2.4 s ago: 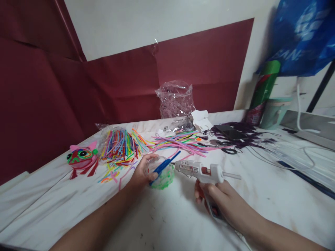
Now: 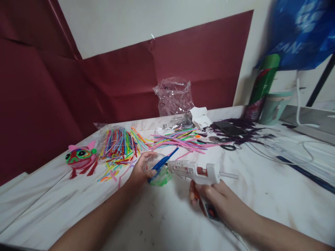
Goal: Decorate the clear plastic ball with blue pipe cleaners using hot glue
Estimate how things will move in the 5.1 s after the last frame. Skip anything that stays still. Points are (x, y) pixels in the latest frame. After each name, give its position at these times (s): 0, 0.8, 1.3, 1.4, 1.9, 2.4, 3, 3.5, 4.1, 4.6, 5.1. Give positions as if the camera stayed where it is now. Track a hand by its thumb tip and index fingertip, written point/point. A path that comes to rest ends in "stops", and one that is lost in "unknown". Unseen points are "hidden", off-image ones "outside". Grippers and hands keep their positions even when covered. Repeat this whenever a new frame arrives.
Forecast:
blue pipe cleaner: (161, 162) (160, 163) (160, 162) (160, 162) (161, 162) (160, 163) (161, 163) (160, 163) (161, 162) (153, 158) (157, 164)
white hot glue gun: (202, 174) (204, 169) (204, 170) (204, 170) (204, 171) (203, 171) (204, 168) (203, 169) (204, 170) (212, 163) (233, 173)
left hand: (156, 172)/(154, 155) (156, 172)/(154, 155) (156, 172)/(154, 155) (156, 171)/(153, 155) (156, 171)/(154, 155) (156, 172)/(154, 155) (155, 171)/(154, 155) (156, 171)/(154, 155) (156, 171)/(154, 155) (149, 166)/(149, 154) (153, 172)/(151, 154)
right hand: (197, 186)/(195, 203) (198, 178)/(196, 195) (197, 183)/(196, 199) (198, 182)/(196, 199) (198, 184)/(198, 201) (198, 183)/(195, 201) (197, 178)/(195, 194) (196, 181)/(195, 198) (196, 182)/(195, 200) (220, 173)/(221, 175) (237, 173)/(231, 168)

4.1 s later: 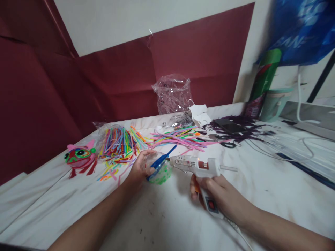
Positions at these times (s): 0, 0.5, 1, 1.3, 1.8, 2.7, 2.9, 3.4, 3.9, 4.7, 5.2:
clear plastic ball with green markings: (158, 169) (154, 167) (153, 168) (154, 173) (156, 174) (156, 174) (155, 174) (156, 175) stops
blue pipe cleaner: (160, 160) (152, 156) (156, 162) (161, 168) (162, 171) (163, 171) (162, 171) (162, 171) (161, 171) (160, 175) (156, 178)
white hot glue gun: (203, 168) (212, 160) (233, 171) (237, 176) stops
left hand: (155, 170)/(153, 153) (148, 164)/(148, 152) (152, 170)/(150, 152) (158, 178)/(154, 156) (158, 181)/(156, 157) (158, 180)/(155, 158) (159, 179)/(156, 158) (159, 181)/(157, 158) (157, 178)/(155, 159) (158, 183)/(157, 162) (150, 166)/(155, 159)
right hand: (196, 180)/(194, 198) (220, 171)/(221, 173) (236, 170)/(231, 165) (176, 172)/(173, 163) (169, 170)/(170, 172) (168, 172)/(169, 172) (168, 173)/(169, 173) stops

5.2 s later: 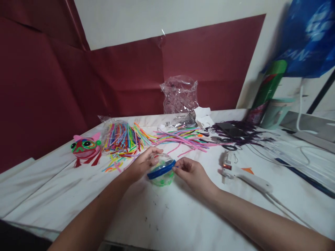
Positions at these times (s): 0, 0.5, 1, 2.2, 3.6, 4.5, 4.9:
clear plastic ball with green markings: (161, 170) (161, 169) (160, 170) (161, 169) (161, 169) (162, 169) (158, 160)
blue pipe cleaner: (162, 171) (161, 167) (166, 167) (161, 166) (166, 164) (165, 167) (151, 148)
left hand: (158, 159)/(161, 154) (157, 158)/(154, 161) (162, 167)/(159, 155) (155, 155)/(153, 158) (163, 167)/(160, 153) (166, 171)/(161, 155) (150, 153)/(151, 144)
right hand: (173, 168)/(175, 170) (172, 168)/(176, 169) (172, 169)/(176, 172) (172, 168)/(177, 173) (172, 167)/(176, 172) (172, 170)/(175, 175) (185, 151)/(186, 163)

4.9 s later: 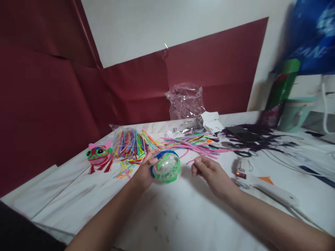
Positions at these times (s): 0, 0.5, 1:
blue pipe cleaner: (159, 155) (159, 167) (159, 168)
left hand: (158, 160)/(159, 151) (163, 160)/(167, 157) (163, 161)/(167, 156)
right hand: (193, 158)/(195, 170) (184, 173)/(185, 163) (183, 174)/(185, 166)

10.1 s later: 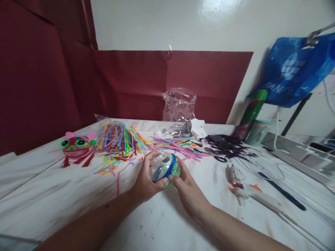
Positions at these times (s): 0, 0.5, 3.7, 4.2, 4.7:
clear plastic ball with green markings: (165, 169) (166, 168) (152, 161) (159, 163) (160, 163)
blue pipe cleaner: (170, 169) (170, 167) (153, 156) (163, 161) (165, 164)
left hand: (167, 180)/(158, 154) (168, 178)/(159, 155) (154, 163)/(147, 151) (161, 171)/(152, 153) (160, 172)/(153, 153)
right hand: (169, 174)/(173, 155) (170, 172)/(174, 156) (171, 184)/(168, 184) (175, 186)/(164, 171) (173, 187)/(163, 170)

